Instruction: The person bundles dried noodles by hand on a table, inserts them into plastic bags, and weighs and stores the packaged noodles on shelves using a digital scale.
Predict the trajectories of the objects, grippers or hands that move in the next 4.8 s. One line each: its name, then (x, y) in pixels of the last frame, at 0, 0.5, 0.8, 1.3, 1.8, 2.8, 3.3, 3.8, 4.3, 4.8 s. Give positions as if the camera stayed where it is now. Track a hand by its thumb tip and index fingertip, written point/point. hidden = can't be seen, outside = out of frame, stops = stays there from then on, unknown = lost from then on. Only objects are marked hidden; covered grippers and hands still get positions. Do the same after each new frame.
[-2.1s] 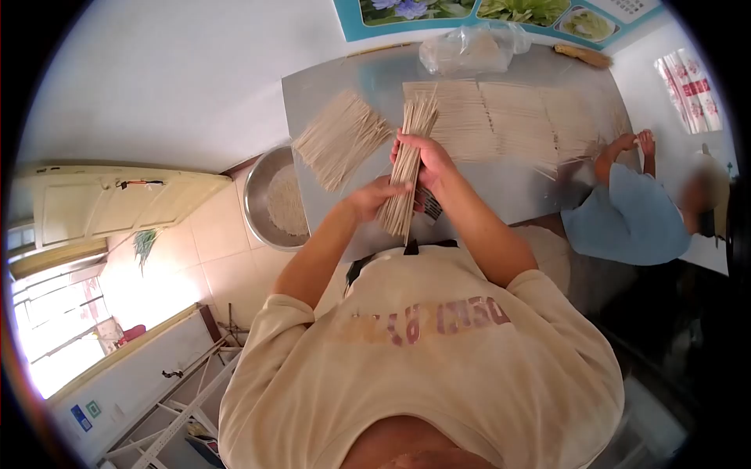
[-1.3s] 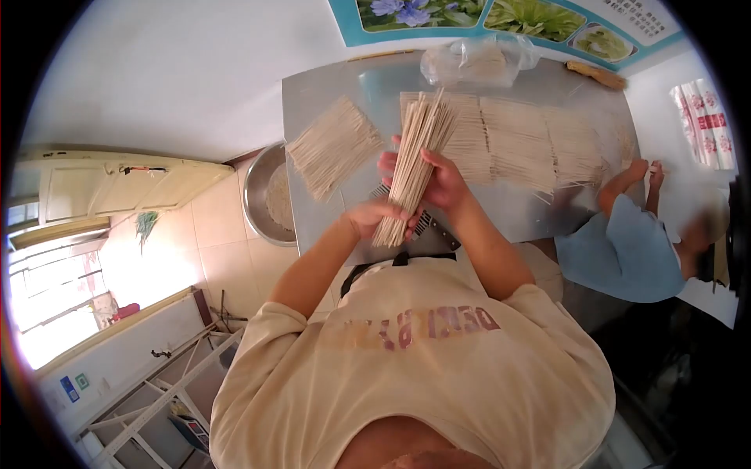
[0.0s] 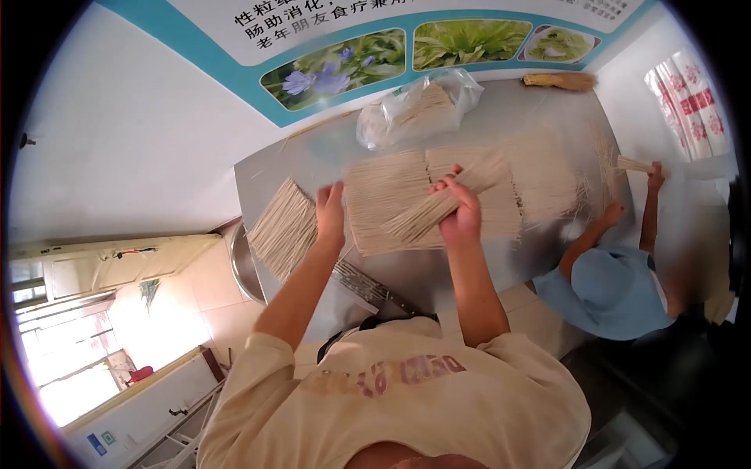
bundle of dried noodles: (446, 199) (510, 88) (443, 23) (388, 34) (389, 83) (403, 82) hidden hidden hidden hidden
clear plastic bag: (417, 110) (417, 105) (402, 100) (393, 98) (406, 89) (414, 97) (438, 70) (448, 82) (450, 106) (447, 100)
left hand: (341, 181)/(339, 185) (360, 87)/(368, 95) (359, 94)/(366, 85) (365, 98)/(367, 78) (362, 96)/(361, 81) (367, 96)/(365, 78) (391, 55)/(389, 34) (370, 96)/(367, 87) (418, 124)/(413, 83) (430, 123)/(436, 118)
right hand: (451, 183)/(453, 168) (522, 85)/(530, 68) (455, 30)/(459, 9) (385, 67)/(379, 51) (409, 94)/(398, 81) (476, 75)/(472, 75) (505, 33)/(496, 31) (507, 73)/(505, 55) (498, 129)/(495, 92) (477, 100)/(474, 88)

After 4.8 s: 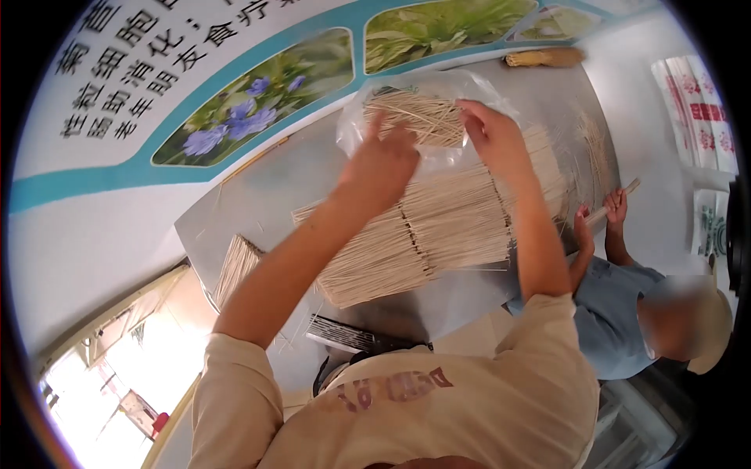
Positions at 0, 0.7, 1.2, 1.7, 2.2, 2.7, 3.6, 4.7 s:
cleaver with black handle: (345, 337) (344, 340) (353, 354) (382, 357) (362, 348) (340, 347) (323, 331) (346, 341)
bundle of dried noodles: hidden hidden hidden hidden hidden hidden (241, 295) (267, 318)
left hand: (401, 169)/(407, 157) (288, 360)/(284, 353) (298, 363)/(284, 352) (316, 352)/(296, 339) (300, 377)/(286, 360) (246, 349)/(221, 339) (237, 307)/(231, 297) (256, 319)/(255, 315)
right hand: (466, 125)/(460, 104) (375, 355)/(371, 337) (382, 370)/(381, 359) (409, 381)/(408, 374) (392, 372)/(389, 366) (367, 368)/(365, 361) (348, 345)/(349, 343) (263, 309)/(261, 309)

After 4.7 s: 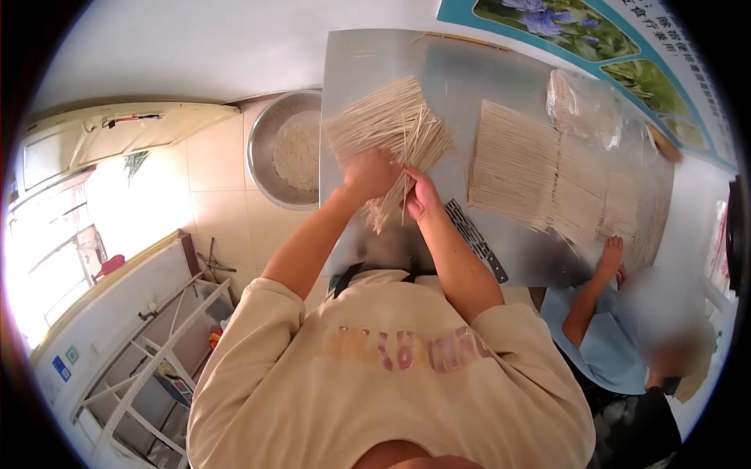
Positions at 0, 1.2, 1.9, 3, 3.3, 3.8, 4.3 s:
bundle of dried noodles: (401, 174) (441, 215) (425, 234) (408, 223) (406, 229) (416, 222) (473, 194)
left hand: (395, 166)/(386, 163) (422, 135)/(429, 137) (436, 246)/(425, 204) (391, 262)/(377, 225) (424, 259)/(429, 219) (432, 248)/(438, 201) (454, 250)/(435, 171)
right hand: (407, 162)/(394, 162) (436, 222)/(428, 215) (407, 241)/(410, 215) (394, 241)/(391, 224) (400, 236)/(394, 220) (403, 234)/(403, 214) (476, 173)/(478, 159)

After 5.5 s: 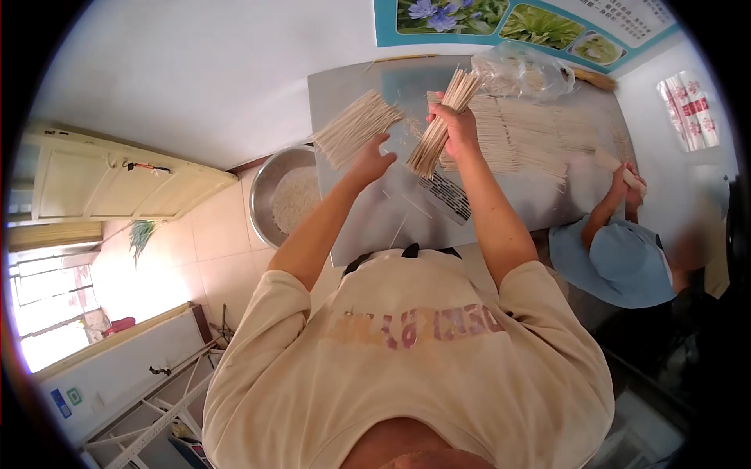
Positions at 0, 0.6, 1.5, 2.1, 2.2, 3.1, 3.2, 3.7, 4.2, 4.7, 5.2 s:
bundle of dried noodles: (444, 122) (418, 162) (418, 161) (411, 162) (411, 160) (402, 154) (403, 154) (372, 164) (390, 166) (389, 167) (384, 155)
left hand: (398, 157)/(385, 134) (406, 181)/(432, 188) (410, 184)/(432, 187) (397, 180)/(427, 182) (398, 178)/(429, 180) (402, 197)/(421, 179) (402, 199)/(422, 182) (344, 187)/(348, 166) (390, 208)/(401, 191) (394, 211)/(402, 196) (391, 207)/(399, 187)
right hand: (435, 107)/(438, 96) (464, 125)/(415, 117) (438, 142)/(410, 124) (426, 152)/(398, 128) (425, 150)/(397, 126) (416, 139)/(385, 117) (424, 129)/(388, 117) (478, 173)/(456, 175) (415, 179)/(413, 183) (390, 198)/(396, 188) (387, 190)/(393, 189)

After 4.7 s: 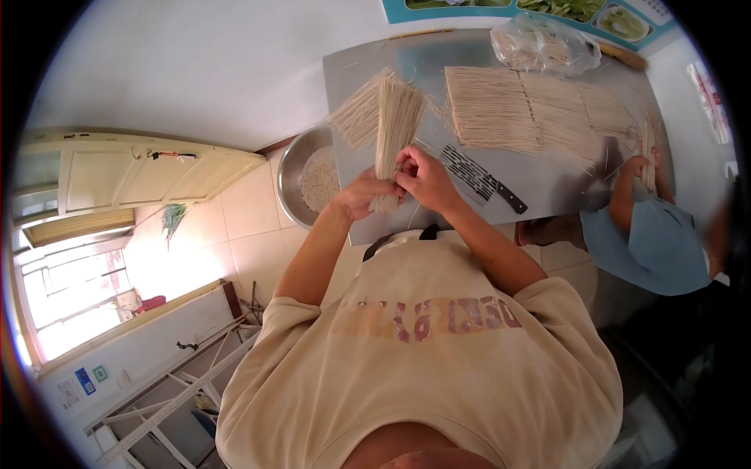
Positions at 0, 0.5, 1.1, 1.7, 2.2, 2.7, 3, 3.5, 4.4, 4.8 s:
bundle of dried noodles: (393, 145) (388, 134) (377, 130) (385, 132) (389, 131) (380, 134) (372, 133) (384, 128) (382, 143) (401, 148)
left hand: (399, 190)/(408, 175) (396, 186)/(405, 166) (389, 182)/(389, 163) (393, 185)/(394, 168) (396, 188)/(396, 171) (387, 192)/(390, 169) (383, 182)/(390, 154) (395, 178)/(401, 158) (388, 198)/(395, 173) (395, 180)/(412, 171)
right hand: (396, 177)/(402, 167) (392, 169)/(400, 168) (404, 164)/(404, 170) (413, 132)/(411, 143) (410, 131)/(410, 137) (478, 88)/(480, 99) (431, 140)/(433, 147) (396, 160)/(395, 143) (465, 122)/(453, 137) (401, 147)/(384, 146)

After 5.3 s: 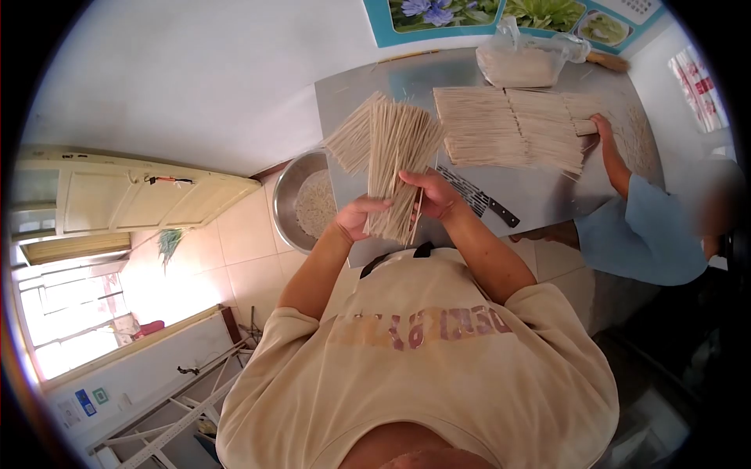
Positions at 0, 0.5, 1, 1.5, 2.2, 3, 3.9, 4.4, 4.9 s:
clear plastic bag: (524, 59) (524, 59) (524, 59) (524, 59) (524, 59) (524, 59) (537, 50) stops
bundle of dried noodles: (399, 171) (409, 182) (421, 164) (419, 167) (451, 150) (519, 137) (584, 9) (547, 9) (523, 50)
left hand: (390, 201)/(410, 192) (405, 212)/(417, 210) (369, 180)/(400, 175) (370, 185)/(397, 176) (446, 202)/(442, 182) (469, 148)/(496, 162) (527, 19)/(524, 24) (520, 18)/(515, 14) (519, 14)/(509, 12)
right hand: (406, 172)/(388, 169) (417, 160)/(394, 158) (404, 160)/(410, 148) (396, 166)/(402, 153) (497, 151)/(459, 160) (515, 127)/(509, 119) (568, 8)/(570, 2) (534, 15)/(534, 11) (536, 52)/(528, 47)

